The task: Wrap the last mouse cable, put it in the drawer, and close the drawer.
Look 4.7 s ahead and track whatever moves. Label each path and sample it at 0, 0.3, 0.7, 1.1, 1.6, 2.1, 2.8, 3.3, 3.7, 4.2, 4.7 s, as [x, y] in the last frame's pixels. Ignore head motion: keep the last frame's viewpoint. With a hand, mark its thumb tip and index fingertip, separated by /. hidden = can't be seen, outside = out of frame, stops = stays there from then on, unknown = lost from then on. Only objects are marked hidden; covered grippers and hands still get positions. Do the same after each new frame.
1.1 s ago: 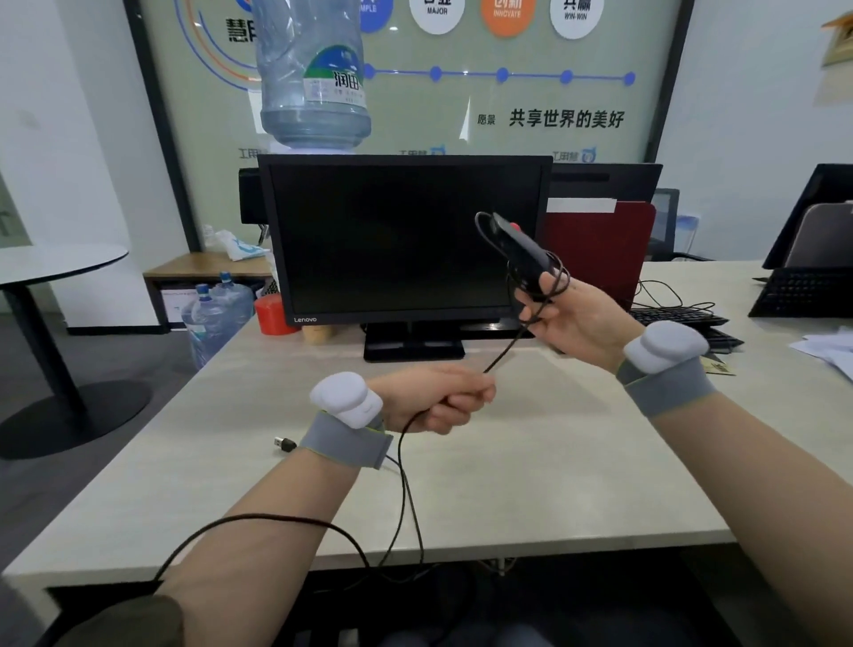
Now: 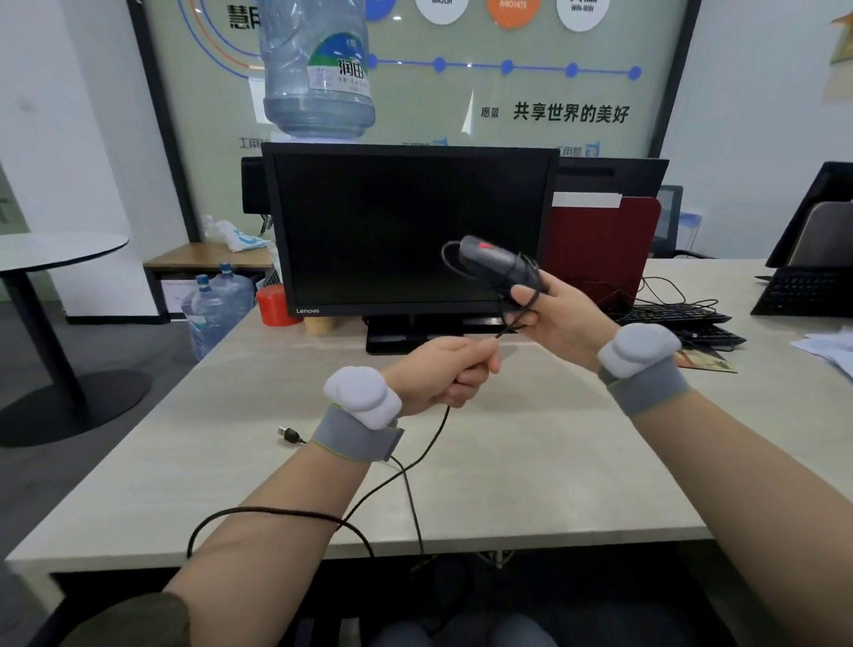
black wired mouse with red scroll wheel: [498, 265] [501, 382] [475, 367] [494, 260] [505, 417] [484, 339] [492, 257] [498, 447] [478, 361] [492, 283] [514, 254]
left hand: [494, 342]/[493, 372] [463, 382]/[451, 386] [465, 341]/[470, 363] [489, 325]/[498, 360] [460, 420]/[449, 430] [449, 312]/[443, 312] [494, 356]/[501, 388] [435, 420]/[425, 428] [450, 334]/[456, 351] [495, 331]/[509, 349] [459, 353]/[473, 376]
right hand: [503, 292]/[500, 270] [556, 388]/[485, 360] [480, 387]/[475, 355] [497, 285]/[495, 264] [548, 428]/[475, 385] [480, 365]/[480, 314] [509, 284]/[494, 264] [530, 440]/[479, 419] [489, 376]/[478, 334] [493, 306]/[511, 266] [532, 269]/[512, 268]

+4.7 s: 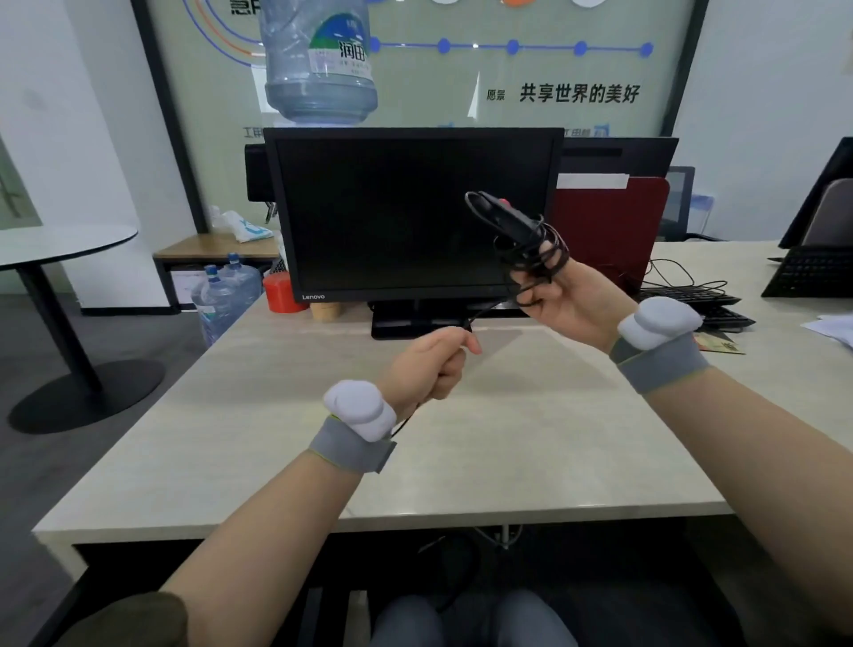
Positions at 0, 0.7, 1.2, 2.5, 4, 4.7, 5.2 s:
black wired mouse with red scroll wheel: [514, 232] [486, 314] [464, 255] outside outside hidden hidden
left hand: [460, 333]/[475, 354] [445, 312]/[463, 328] [465, 350]/[485, 372] outside outside/[229, 629] outside outside
right hand: [532, 247]/[512, 246] [489, 335]/[488, 288] [477, 281]/[477, 276] outside outside/[221, 638] outside outside/[227, 592]

